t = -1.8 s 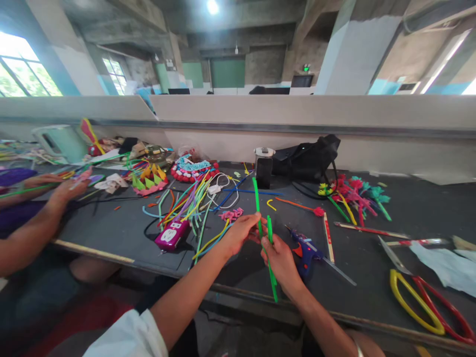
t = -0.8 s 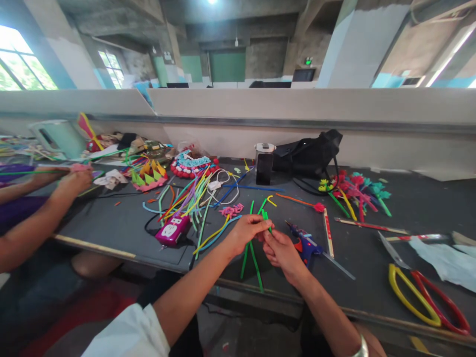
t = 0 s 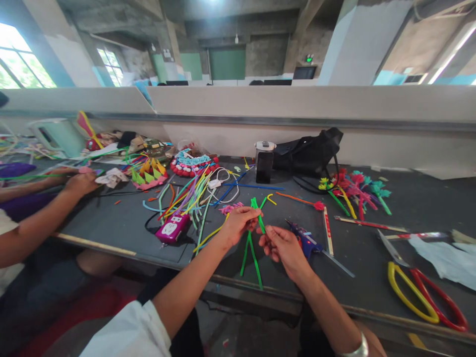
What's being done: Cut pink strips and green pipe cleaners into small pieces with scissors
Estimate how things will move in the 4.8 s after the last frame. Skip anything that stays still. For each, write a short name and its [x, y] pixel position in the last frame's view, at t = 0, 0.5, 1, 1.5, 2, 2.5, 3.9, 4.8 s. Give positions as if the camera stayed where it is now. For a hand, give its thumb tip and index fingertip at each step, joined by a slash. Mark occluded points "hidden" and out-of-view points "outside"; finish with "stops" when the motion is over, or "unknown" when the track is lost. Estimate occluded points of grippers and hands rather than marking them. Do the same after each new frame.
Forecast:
pair of long green pipe cleaners: [251, 240] [251, 240] [251, 240] [250, 239] [263, 234] [249, 248] [273, 250] [275, 245]
bundle of short green pipe cleaners: [260, 218] [262, 217] [262, 213] [240, 199] [239, 204] [242, 202] [261, 237] [240, 217]
left hand: [263, 211]/[262, 218] [265, 214]/[267, 218] [266, 215]/[269, 218] [246, 200]/[247, 203] [245, 204]/[244, 208] [245, 204]/[247, 203] [268, 237]/[270, 242] [245, 214]/[248, 218]
right hand: [266, 227]/[259, 235] [264, 230]/[263, 237] [264, 229]/[261, 235] [252, 233]/[258, 237] [261, 231]/[263, 239] [248, 240]/[250, 250] [273, 222]/[268, 219] [274, 229]/[273, 222]

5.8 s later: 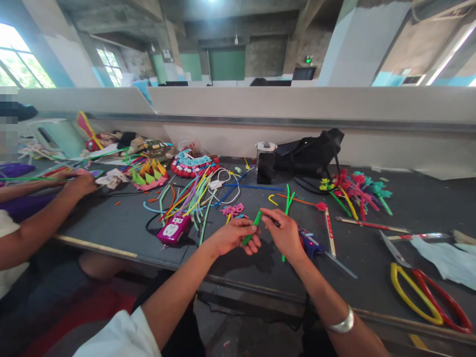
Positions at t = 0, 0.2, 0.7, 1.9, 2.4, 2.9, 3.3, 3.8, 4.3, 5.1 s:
scissors with red and yellow handles: [418, 281] [418, 281] [418, 281] hidden hidden [289, 293] [273, 289] [276, 287] [278, 284] [282, 282]
bundle of short green pipe cleaners: [253, 227] [253, 227] [254, 234] [246, 220] [247, 223] [246, 227] [255, 240] [259, 244] stops
left hand: [260, 229]/[260, 233] [261, 229]/[262, 234] [260, 226]/[262, 232] [249, 222]/[249, 228] [249, 225]/[250, 231] [250, 227]/[251, 235] [255, 241]/[255, 250] [259, 247]/[259, 256] stops

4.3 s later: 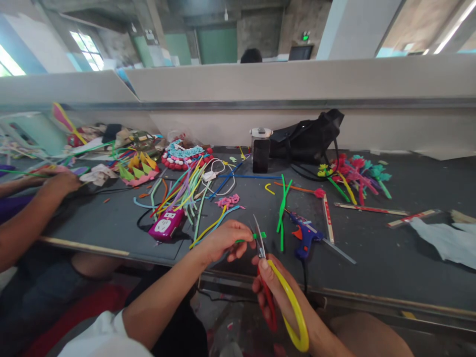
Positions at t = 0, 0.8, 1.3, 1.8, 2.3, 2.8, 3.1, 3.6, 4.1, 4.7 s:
scissors with red and yellow handles: [273, 280] [278, 277] [280, 275] [290, 263] [288, 250] [291, 255] [273, 273] [273, 272] [275, 271] [279, 267]
bundle of short green pipe cleaners: [254, 237] [255, 239] [253, 237] [254, 235] [266, 253] [255, 226] [253, 224] [258, 232] stops
left hand: [253, 239]/[254, 249] [256, 240]/[257, 248] [258, 239]/[258, 246] [261, 236]/[260, 246] [270, 250]/[269, 264] [254, 230]/[251, 238] [253, 224]/[250, 233] [256, 235]/[254, 241] [256, 234]/[255, 241] [258, 230]/[255, 236]
right hand: [261, 258]/[255, 267] [267, 254]/[257, 263] [268, 251]/[259, 263] [273, 246]/[268, 246] [265, 241]/[272, 230] [278, 237]/[272, 235] [262, 254]/[253, 260] [262, 252]/[258, 272] [265, 249]/[256, 263] [265, 243]/[258, 256]

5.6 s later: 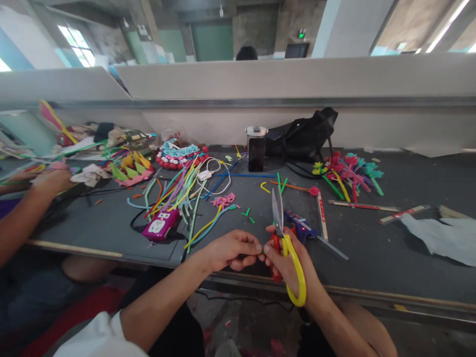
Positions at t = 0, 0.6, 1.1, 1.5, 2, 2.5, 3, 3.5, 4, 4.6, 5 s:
scissors with red and yellow handles: [286, 252] [287, 251] [287, 252] [290, 249] [270, 274] [271, 274] [271, 271] [271, 266] [282, 242] [281, 239] [279, 239]
bundle of short green pipe cleaners: [263, 251] [263, 248] [263, 252] [261, 247] [250, 227] [252, 232] [253, 231] [250, 229] [256, 238] stops
left hand: [264, 250]/[262, 258] [264, 248]/[263, 258] [265, 251]/[263, 264] [259, 247]/[255, 252] [248, 230]/[247, 234] [249, 234]/[251, 238] [250, 233]/[250, 237] [250, 230]/[249, 234] [256, 238]/[253, 243] [248, 224]/[247, 235] [252, 241]/[250, 245]
right hand: [263, 243]/[268, 231] [262, 246]/[270, 228] [264, 246]/[269, 232] [267, 239]/[274, 228] [257, 255]/[249, 259] [256, 254]/[252, 266] [259, 248]/[250, 259] [255, 245]/[251, 257] [261, 234]/[265, 226] [261, 232]/[266, 221] [259, 230]/[267, 220]

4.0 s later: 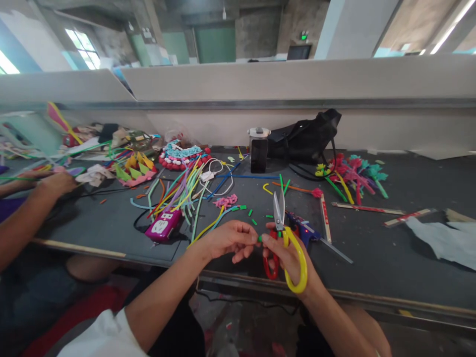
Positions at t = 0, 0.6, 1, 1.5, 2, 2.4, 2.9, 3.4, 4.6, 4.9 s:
scissors with red and yellow handles: [286, 244] [285, 241] [283, 241] [268, 275] [267, 276] [264, 276] [267, 276] [270, 274] [292, 282] [298, 284]
bundle of short green pipe cleaners: [260, 239] [258, 241] [258, 239] [247, 222] [252, 227] [251, 230] [253, 230] hidden hidden hidden
left hand: [259, 239]/[257, 245] [252, 225]/[250, 237] [256, 243]/[254, 247] [246, 226]/[244, 231] [248, 233]/[243, 238] [246, 234]/[241, 238] [248, 235]/[244, 238] [251, 237]/[247, 239] [205, 207]/[207, 209] [206, 211]/[207, 213]
right hand: [264, 236]/[268, 227] [264, 234]/[270, 223] [263, 231]/[270, 221] [253, 256]/[246, 261] [246, 262]/[244, 263] [243, 262]/[245, 267] [250, 256]/[252, 273] [256, 253]/[256, 268] unknown

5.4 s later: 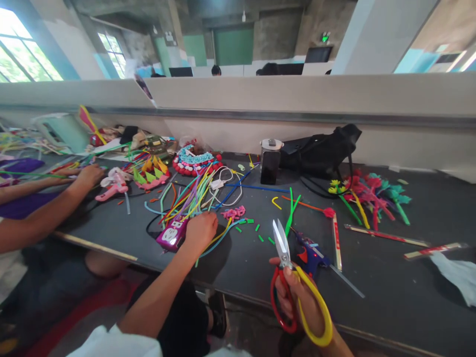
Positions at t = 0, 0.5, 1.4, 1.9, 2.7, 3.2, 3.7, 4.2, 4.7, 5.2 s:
scissors with red and yellow handles: [294, 283] [295, 280] [297, 285] [295, 273] [336, 256] [339, 263] [299, 243] [263, 271] [266, 273] [269, 275]
pair of long green pipe cleaners: [290, 217] [290, 217] [290, 217] [290, 217] [288, 231] [285, 224] [275, 238] [238, 197] [254, 209] [274, 225]
left hand: [214, 219]/[213, 223] [216, 218]/[216, 219] [248, 224]/[252, 225] [250, 219]/[252, 222] [289, 233]/[281, 234] [282, 234]/[280, 237] [277, 255]/[269, 260] [234, 231]/[235, 240] [245, 240]/[247, 249] [256, 254]/[254, 270]
right hand: [286, 267]/[273, 262] [285, 268]/[273, 263] [287, 273]/[276, 262] [288, 269]/[275, 250] [328, 246]/[321, 232] [319, 248]/[317, 234] [277, 235]/[283, 235] [259, 265]/[259, 249] [265, 274]/[255, 254] [269, 223]/[261, 230]

